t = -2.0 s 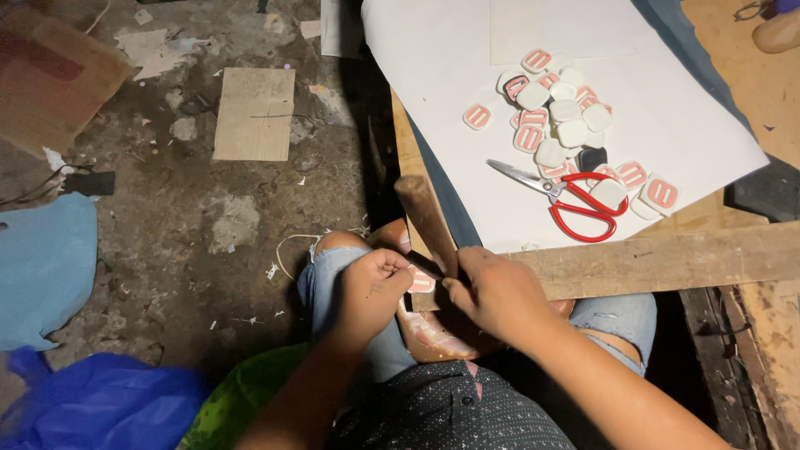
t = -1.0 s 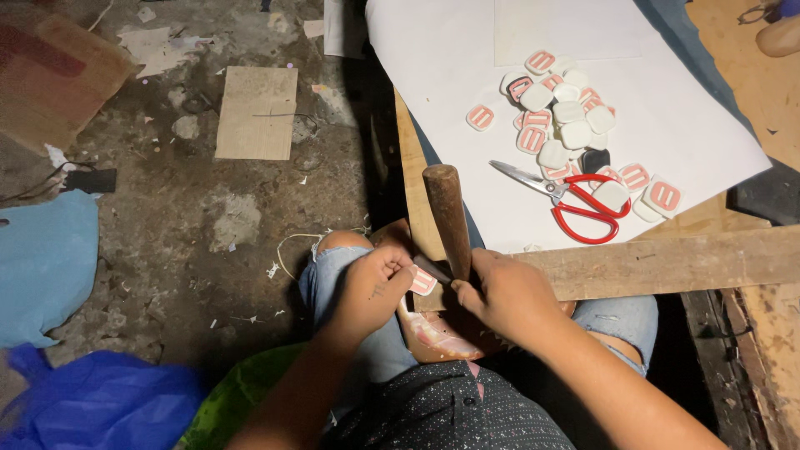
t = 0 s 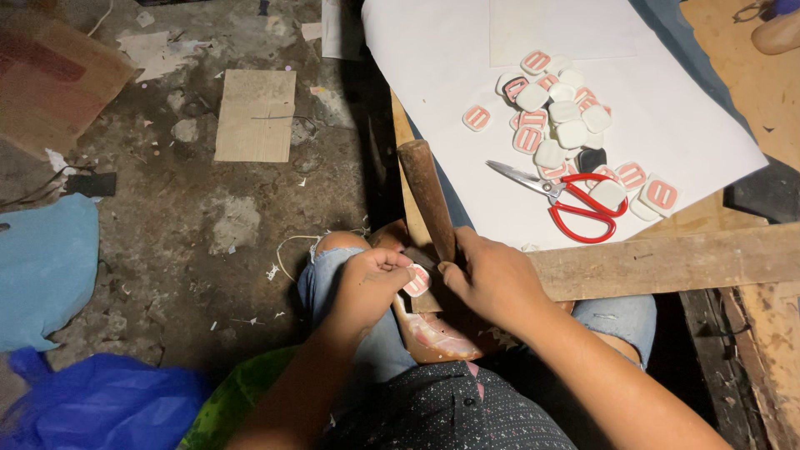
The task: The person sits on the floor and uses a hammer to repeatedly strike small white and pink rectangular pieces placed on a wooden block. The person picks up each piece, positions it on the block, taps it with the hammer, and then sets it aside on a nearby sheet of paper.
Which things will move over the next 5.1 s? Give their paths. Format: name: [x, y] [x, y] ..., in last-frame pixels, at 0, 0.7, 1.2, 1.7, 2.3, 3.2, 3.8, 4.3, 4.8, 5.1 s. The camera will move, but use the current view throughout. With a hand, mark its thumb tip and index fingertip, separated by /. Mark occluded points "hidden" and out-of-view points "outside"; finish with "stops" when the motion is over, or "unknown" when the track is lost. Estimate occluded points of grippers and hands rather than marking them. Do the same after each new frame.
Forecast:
wooden-handled metal hammer: [435, 216] [427, 219] [430, 223] [436, 223] [450, 242] [438, 243] [439, 247] [436, 236] [436, 222] [431, 228]
right hand: [444, 271]/[458, 246] [443, 273]/[462, 256] [446, 277]/[465, 260] [447, 280]/[468, 264] [450, 292]/[472, 277] [448, 292]/[468, 277] [445, 293]/[464, 278] [444, 290]/[465, 276] [445, 279]/[463, 266] [452, 285]/[468, 268]

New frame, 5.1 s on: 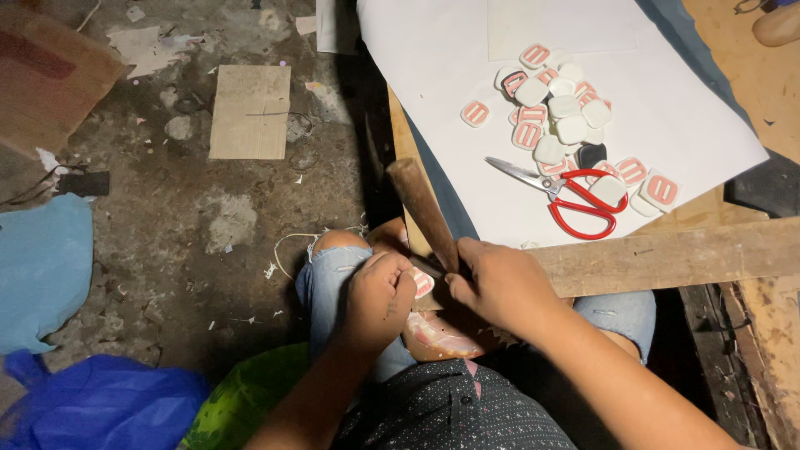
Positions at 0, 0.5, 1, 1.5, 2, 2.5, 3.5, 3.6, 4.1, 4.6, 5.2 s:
wooden-handled metal hammer: [430, 225] [419, 216] [425, 221] [419, 238] [419, 239] [417, 269] [626, 395] [596, 384] [560, 345] [558, 331] [576, 324]
small white and pink piece: [421, 283] [420, 282] [421, 284] [421, 285] [421, 284] [445, 283] [500, 280] stops
left hand: [408, 273]/[407, 271] [410, 278]/[417, 274] [410, 276]/[409, 274] [416, 276]/[416, 276] [413, 281]/[412, 274] [411, 284]/[406, 279] [491, 295]/[498, 283] [492, 303]/[497, 286] [500, 305]/[502, 286] [497, 306]/[493, 288] [493, 303]/[497, 288]
right hand: [452, 283]/[468, 265] [443, 272]/[459, 255] [450, 274]/[465, 259] [449, 286]/[464, 267] [453, 286]/[468, 268] [452, 300]/[461, 279] [615, 389]/[620, 308] [571, 367]/[579, 295] [564, 298]/[541, 311] [519, 308]/[521, 297] [546, 322]/[554, 290]

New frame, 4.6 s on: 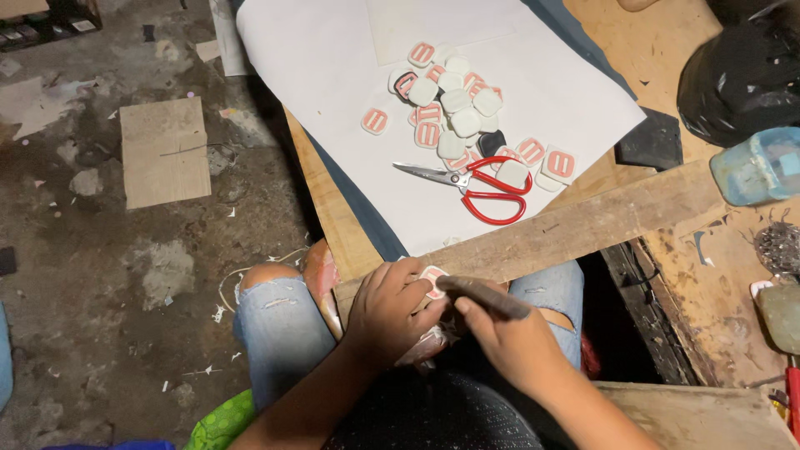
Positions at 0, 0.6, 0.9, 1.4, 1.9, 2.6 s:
wooden-handled metal hammer: [498, 318] [510, 307] [507, 286] [511, 286] [483, 286] [472, 281]
right hand: [456, 303]/[460, 291] [484, 311]/[485, 279] [476, 295]/[475, 263] [505, 303]/[505, 291] [481, 303]/[480, 273] [470, 300]/[469, 275]

